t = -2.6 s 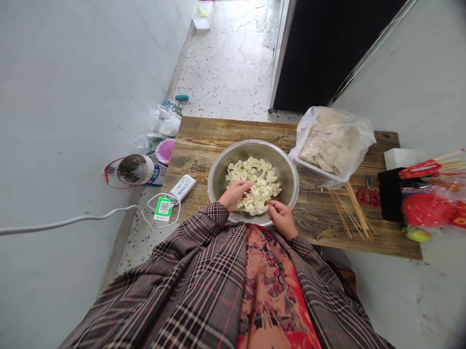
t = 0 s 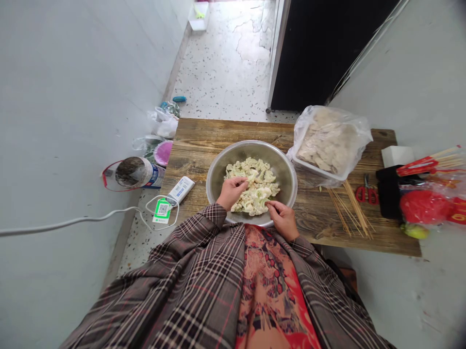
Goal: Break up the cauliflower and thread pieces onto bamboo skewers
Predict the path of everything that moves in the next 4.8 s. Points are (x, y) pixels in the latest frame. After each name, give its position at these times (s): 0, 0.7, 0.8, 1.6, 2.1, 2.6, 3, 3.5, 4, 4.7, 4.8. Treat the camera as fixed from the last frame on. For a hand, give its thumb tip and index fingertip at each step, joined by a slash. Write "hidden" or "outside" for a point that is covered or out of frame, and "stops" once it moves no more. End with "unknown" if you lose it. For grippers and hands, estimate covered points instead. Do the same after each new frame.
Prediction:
bamboo skewer with cauliflower pieces: (260, 196) (260, 196) (260, 196) (261, 194) (261, 196) (261, 196) (260, 194) (258, 196) (269, 190) (275, 189) (275, 189)
small cauliflower floret: (250, 179) (251, 180) (250, 181) (255, 185) (256, 186) (256, 188) (256, 190) (254, 189) hidden hidden hidden
left hand: (250, 183)/(251, 183) (250, 184)/(252, 185) (250, 184)/(253, 186) (254, 189)/(258, 192) (257, 185)/(259, 187) (260, 189)/(256, 194) (256, 183)/(257, 189) (256, 189)/(250, 194) (238, 177)/(240, 179) (248, 196)/(252, 194) (247, 196)/(252, 195)
right hand: (268, 205)/(264, 204) (268, 206)/(264, 205) (268, 206)/(264, 205) (268, 205)/(263, 205) (267, 205)/(263, 204) (266, 206)/(262, 207) (266, 204)/(261, 204) (264, 207)/(259, 205) (272, 202)/(269, 200) (277, 201)/(275, 198) (277, 201)/(276, 198)

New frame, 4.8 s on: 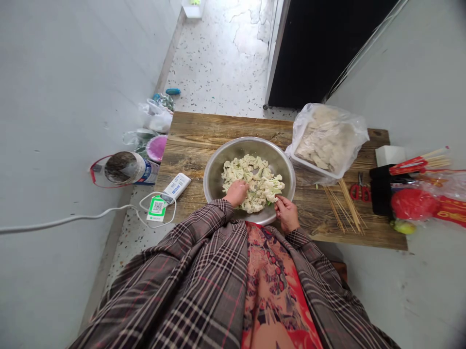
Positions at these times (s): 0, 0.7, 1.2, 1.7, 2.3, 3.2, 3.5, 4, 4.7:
bamboo skewer with cauliflower pieces: (274, 187) (273, 188) (273, 188) (273, 187) (272, 187) (273, 187) (269, 190) (259, 195) (260, 196)
large cauliflower floret: hidden hidden hidden (242, 168) (237, 167) (241, 169) (243, 169) (250, 173) (249, 174)
left hand: (245, 194)/(249, 193) (239, 177)/(235, 178) (240, 184)/(242, 184) (246, 177)/(248, 177) (238, 169)/(238, 169) unknown
right hand: (276, 199)/(274, 196) (276, 198)/(274, 196) (276, 198)/(274, 196) (276, 196)/(273, 196) (275, 198)/(273, 196) (275, 198)/(273, 196) (273, 200)/(270, 199) (266, 206)/(262, 205) (268, 208)/(263, 207)

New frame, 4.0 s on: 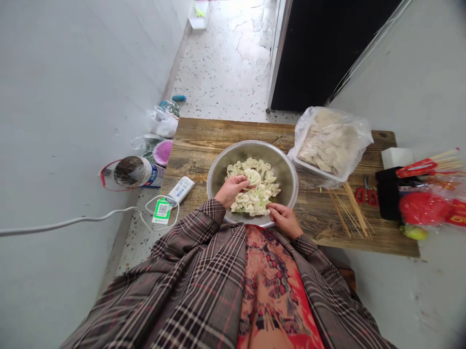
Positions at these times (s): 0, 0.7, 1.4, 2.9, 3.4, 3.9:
bamboo skewer with cauliflower pieces: (261, 198) (262, 199) (288, 192) (277, 194) stops
large cauliflower floret: (252, 176) (251, 177) (254, 198) hidden hidden hidden
left hand: (253, 183)/(250, 184) (252, 183)/(249, 184) (251, 201)/(251, 201) (236, 179)/(235, 182) (239, 184)/(245, 181) (237, 179)/(237, 179)
right hand: (268, 209)/(264, 208) (270, 211)/(265, 210) (289, 204)/(287, 201) (280, 204)/(279, 203) stops

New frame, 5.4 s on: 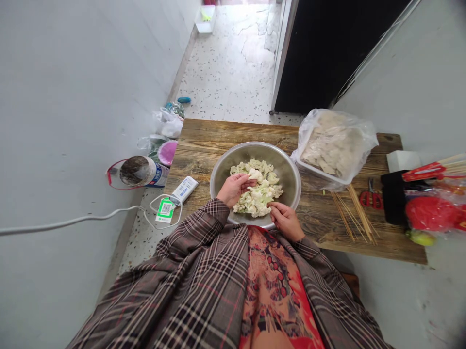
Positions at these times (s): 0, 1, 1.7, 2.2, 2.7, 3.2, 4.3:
bamboo skewer with cauliflower pieces: (264, 197) (266, 197) (266, 197) (268, 198) (268, 196) (266, 195) (267, 185)
white cauliflower floret: (255, 175) (258, 177) (258, 179) (260, 180) (262, 183) (262, 183) (261, 176)
left hand: (250, 175)/(250, 178) (256, 182)/(252, 181) (257, 182)/(256, 188) (257, 185)/(249, 191) (260, 186)/(249, 193) (261, 187)/(252, 192) (267, 187)/(263, 178)
right hand: (270, 207)/(265, 207) (271, 209)/(267, 208) (272, 208)/(267, 207) (276, 210)/(271, 210) (275, 209)/(270, 209) (271, 204)/(268, 208) (268, 200)/(264, 197)

